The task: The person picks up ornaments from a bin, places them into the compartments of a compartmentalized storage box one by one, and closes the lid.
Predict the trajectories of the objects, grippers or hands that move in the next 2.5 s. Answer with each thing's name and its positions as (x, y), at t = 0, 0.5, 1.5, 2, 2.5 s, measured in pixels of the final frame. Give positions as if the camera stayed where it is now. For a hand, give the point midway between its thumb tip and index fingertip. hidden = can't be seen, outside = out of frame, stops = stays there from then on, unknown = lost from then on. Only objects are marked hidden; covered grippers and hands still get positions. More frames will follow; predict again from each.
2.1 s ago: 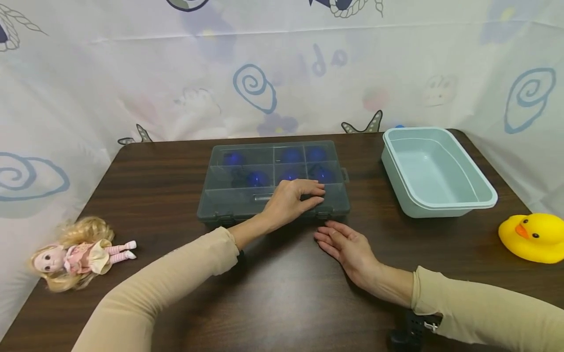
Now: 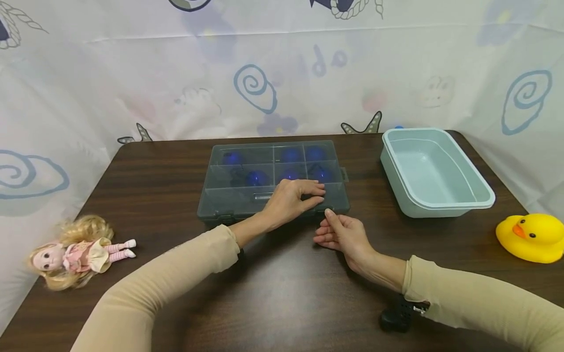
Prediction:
translucent gray compartment storage box: (273, 182) (273, 182) (293, 179) stops
left hand: (316, 196) (266, 185) (233, 189) stops
right hand: (315, 218) (300, 228) (248, 227) (244, 229) (238, 225)

